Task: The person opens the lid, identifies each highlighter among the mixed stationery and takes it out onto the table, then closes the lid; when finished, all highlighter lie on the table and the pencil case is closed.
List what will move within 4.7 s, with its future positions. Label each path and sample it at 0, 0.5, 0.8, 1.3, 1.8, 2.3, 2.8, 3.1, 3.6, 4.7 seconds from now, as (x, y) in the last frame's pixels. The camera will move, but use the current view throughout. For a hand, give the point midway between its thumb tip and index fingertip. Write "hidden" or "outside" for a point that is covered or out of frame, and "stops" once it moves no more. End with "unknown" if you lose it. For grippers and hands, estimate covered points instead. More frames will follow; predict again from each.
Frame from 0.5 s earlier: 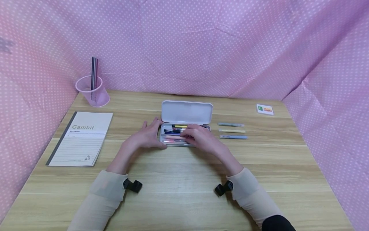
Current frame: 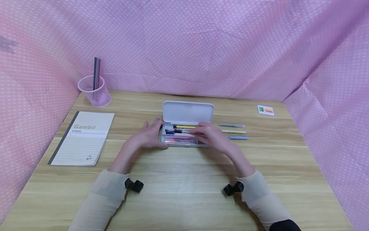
peach highlighter: (188, 135) (224, 137) (233, 141) (233, 141) (234, 141) (234, 142) (234, 141) (234, 142) hidden (235, 142)
right hand: (191, 137) (229, 139) (237, 142) (237, 143) (238, 143) (238, 143) (237, 143) (237, 142) (212, 134) (181, 145)

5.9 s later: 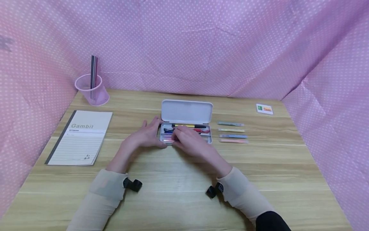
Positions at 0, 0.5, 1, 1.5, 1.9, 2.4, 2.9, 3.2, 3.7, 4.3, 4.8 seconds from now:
coral pink highlighter: hidden hidden hidden hidden (176, 138) (179, 138) (179, 138) (198, 134) (231, 142) (233, 145) (234, 145)
right hand: (170, 142) (170, 142) (170, 142) (164, 143) (166, 139) (177, 141) (178, 140) (198, 135) (234, 144) stops

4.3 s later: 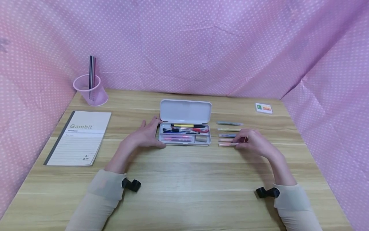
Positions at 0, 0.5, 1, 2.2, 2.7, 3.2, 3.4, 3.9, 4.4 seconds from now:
right hand: (234, 146) (234, 146) (235, 147) (234, 146) (231, 142) (194, 134) (183, 135) (177, 141) (177, 143)

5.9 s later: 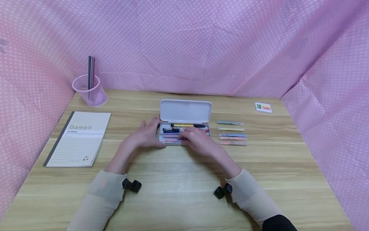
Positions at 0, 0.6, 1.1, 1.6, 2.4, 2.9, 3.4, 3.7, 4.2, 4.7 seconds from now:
pink-purple highlighter: (178, 139) (183, 137) (214, 140) (231, 142) (232, 146) (233, 146) stops
right hand: (178, 142) (186, 138) (218, 142) (236, 144) (237, 146) (237, 148) (237, 148) (237, 149) (237, 149) (231, 143)

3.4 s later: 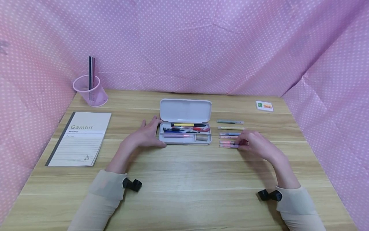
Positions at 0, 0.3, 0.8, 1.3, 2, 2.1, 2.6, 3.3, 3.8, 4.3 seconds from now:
right hand: (238, 148) (238, 148) (238, 148) (231, 142) (182, 137) (179, 138) (178, 140) stops

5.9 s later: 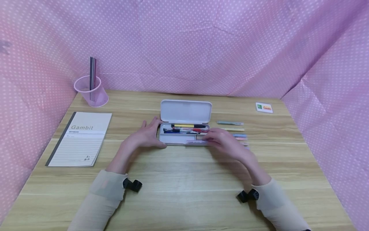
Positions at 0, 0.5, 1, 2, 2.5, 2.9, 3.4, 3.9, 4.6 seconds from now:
lavender highlighter: (199, 142) (229, 146) (232, 150) stops
right hand: (203, 143) (231, 148) (238, 151) (239, 153) (239, 153) (235, 148) (219, 113) (207, 106) (206, 111)

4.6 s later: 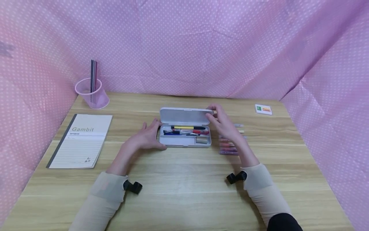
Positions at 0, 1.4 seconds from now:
left hand: (162, 136) (177, 135)
right hand: (206, 112) (196, 135)

